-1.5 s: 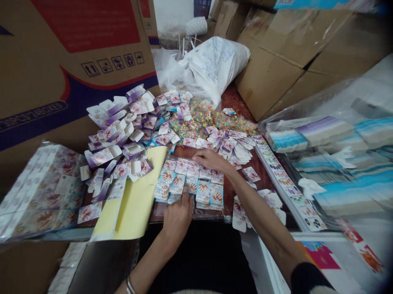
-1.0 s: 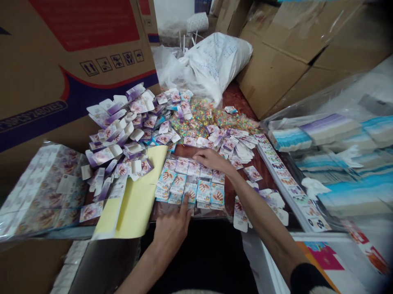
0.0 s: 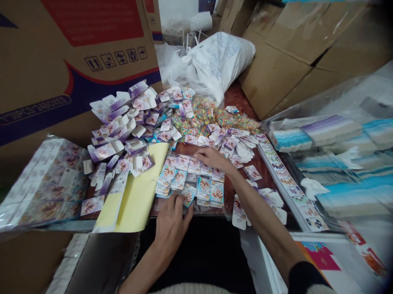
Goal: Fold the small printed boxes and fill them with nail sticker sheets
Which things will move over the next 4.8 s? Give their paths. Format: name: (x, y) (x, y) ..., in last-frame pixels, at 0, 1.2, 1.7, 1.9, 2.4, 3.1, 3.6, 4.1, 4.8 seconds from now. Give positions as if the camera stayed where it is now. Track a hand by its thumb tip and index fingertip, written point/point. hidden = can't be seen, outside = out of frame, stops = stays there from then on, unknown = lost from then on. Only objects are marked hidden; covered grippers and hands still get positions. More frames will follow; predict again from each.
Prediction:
small blue nail sticker box: (167, 175) (167, 175) (167, 175) (167, 175) (167, 175) (167, 175) (167, 175) (167, 175) (165, 192)
left hand: (188, 205)/(185, 199) (192, 205)/(187, 196) (195, 211)/(189, 192) (189, 212)/(185, 195) (189, 211)/(186, 207) (191, 212)/(195, 206) (189, 213)/(195, 207) (170, 203)/(171, 195) (168, 203)/(159, 192)

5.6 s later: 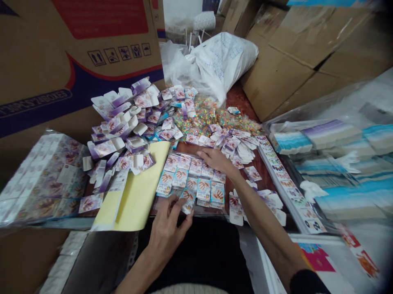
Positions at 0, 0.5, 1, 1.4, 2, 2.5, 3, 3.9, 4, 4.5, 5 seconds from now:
small blue nail sticker box: (187, 201) (191, 198) (192, 189) (195, 182) stops
small blue nail sticker box: (217, 193) (217, 193) (217, 193) (217, 193) (217, 193) (217, 193) (217, 193) (228, 190) (229, 196) (244, 220) (240, 217)
left hand: (188, 210)/(187, 199) (192, 210)/(191, 200) (195, 201)/(188, 193) (195, 204)/(188, 194) (162, 180)/(157, 165) (178, 191)/(171, 172) (219, 193)/(223, 181) (218, 187)/(222, 179) (218, 188)/(223, 177) (232, 228)/(237, 218) (222, 210)/(223, 197)
right hand: (199, 153)/(201, 160) (198, 154)/(201, 161) (198, 154)/(200, 161) (198, 155)/(200, 162) (238, 174)/(235, 167) (228, 185)/(225, 175) (228, 211)/(226, 202) (224, 203)/(232, 194) (227, 209)/(235, 198) (248, 236)/(243, 221) (240, 222)/(237, 213)

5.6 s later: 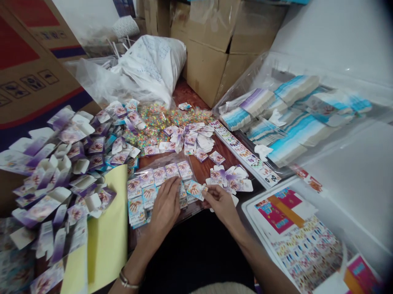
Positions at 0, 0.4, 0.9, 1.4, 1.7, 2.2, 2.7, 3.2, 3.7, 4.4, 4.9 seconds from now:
clear plastic bag packed with small boxes: (162, 188) (161, 188) (158, 190) (159, 189) (164, 184) (172, 173) (172, 172) (173, 172) (172, 171) (162, 176) (162, 176)
small blue nail sticker box: (196, 189) (189, 185) (196, 164) stops
small blue nail sticker box: hidden hidden hidden hidden hidden (154, 205) (154, 205) (150, 205) (149, 209) (150, 226) (160, 212)
left hand: (177, 191)/(182, 179) (176, 193)/(182, 180) (118, 203)/(118, 191) (139, 182)/(138, 171) (141, 179)/(141, 170) (142, 176)/(136, 168) (140, 184)/(132, 175) (144, 194)/(144, 186) (140, 197)/(142, 189) (149, 226)/(158, 213) (147, 216)/(152, 204)
right hand: (202, 190)/(204, 188) (196, 191)/(198, 191) (142, 235)/(144, 229) (161, 218)/(160, 216) (165, 212)/(164, 210) (174, 207)/(172, 204) (157, 213)/(160, 205) (151, 206)/(157, 203) (156, 212)/(151, 216) (162, 235)/(161, 223) (166, 215)/(169, 204)

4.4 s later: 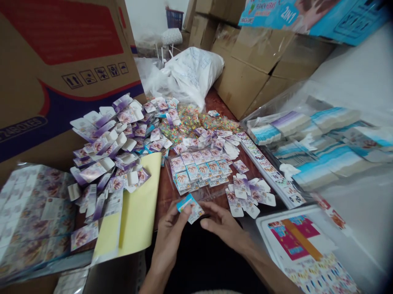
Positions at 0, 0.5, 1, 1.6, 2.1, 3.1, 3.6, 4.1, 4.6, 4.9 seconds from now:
small blue nail sticker box: (191, 208) (198, 200) (208, 189) (198, 188) (199, 190) (189, 188) (190, 192) (189, 192) (189, 194) (186, 192)
left hand: (190, 208)/(194, 200) (185, 200)/(188, 191) (188, 182)/(187, 175) (177, 186)/(172, 174) (181, 191)/(177, 177) (180, 183)/(181, 180) (182, 189)/(183, 186) (181, 192)/(182, 188) (181, 195)/(182, 190) (180, 197)/(181, 192)
right hand: (201, 219)/(196, 210) (202, 203)/(200, 196) (211, 191)/(213, 188) (200, 195)/(201, 190) (204, 195)/(205, 189) (192, 187)/(195, 186) (193, 189)/(196, 190) (194, 188)/(197, 190) (194, 191)/(198, 193) (189, 189)/(193, 192)

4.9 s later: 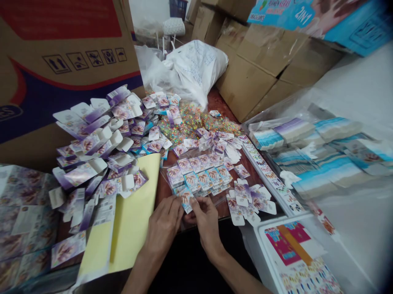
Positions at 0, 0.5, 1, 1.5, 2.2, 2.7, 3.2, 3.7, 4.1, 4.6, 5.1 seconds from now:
small blue nail sticker box: (187, 200) (181, 195) (177, 192) (177, 192) (177, 192) (176, 193) (175, 193) (176, 194) (177, 193) (175, 195) (175, 196)
left hand: (181, 207)/(183, 200) (177, 206)/(180, 202) (184, 227)/(185, 223) (179, 229)/(185, 220) (179, 228)/(182, 221) (175, 224)/(171, 209) (165, 191)/(166, 184) (165, 193)/(165, 185) (167, 203)/(167, 192) (173, 207)/(168, 195) (171, 209)/(169, 198)
right hand: (191, 197)/(194, 200) (186, 198)/(190, 199) (198, 219)/(190, 219) (185, 209)/(173, 207) (182, 203)/(178, 191) (180, 200)/(173, 186) (179, 206)/(170, 180) (184, 202)/(175, 181) (191, 214)/(187, 203) (183, 209)/(182, 201) (183, 212)/(183, 201)

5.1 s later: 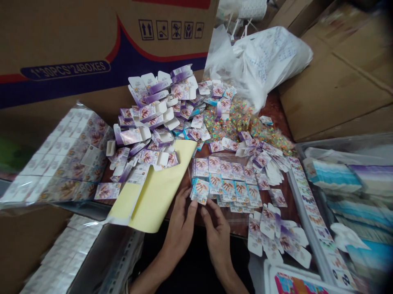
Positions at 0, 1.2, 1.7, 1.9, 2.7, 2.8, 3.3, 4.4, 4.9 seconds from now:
small blue nail sticker box: (200, 190) (204, 196) (206, 195) (206, 195) (206, 194) (205, 194) (207, 193) (211, 200) (210, 197)
left hand: (194, 202)/(193, 189) (192, 185)/(193, 183) (195, 182)/(194, 187) (195, 181)/(194, 187) (194, 180)/(194, 185) (194, 180)/(194, 185) (193, 184)/(195, 188) (190, 185)/(196, 184) (192, 190)/(195, 186)
right hand: (204, 210)/(205, 199) (209, 207)/(208, 199) (208, 209)/(210, 200) (210, 207)/(209, 200) (211, 207)/(210, 201) (209, 207)/(210, 200) (210, 203)/(210, 198) (212, 213)/(211, 210) (212, 207)/(210, 204)

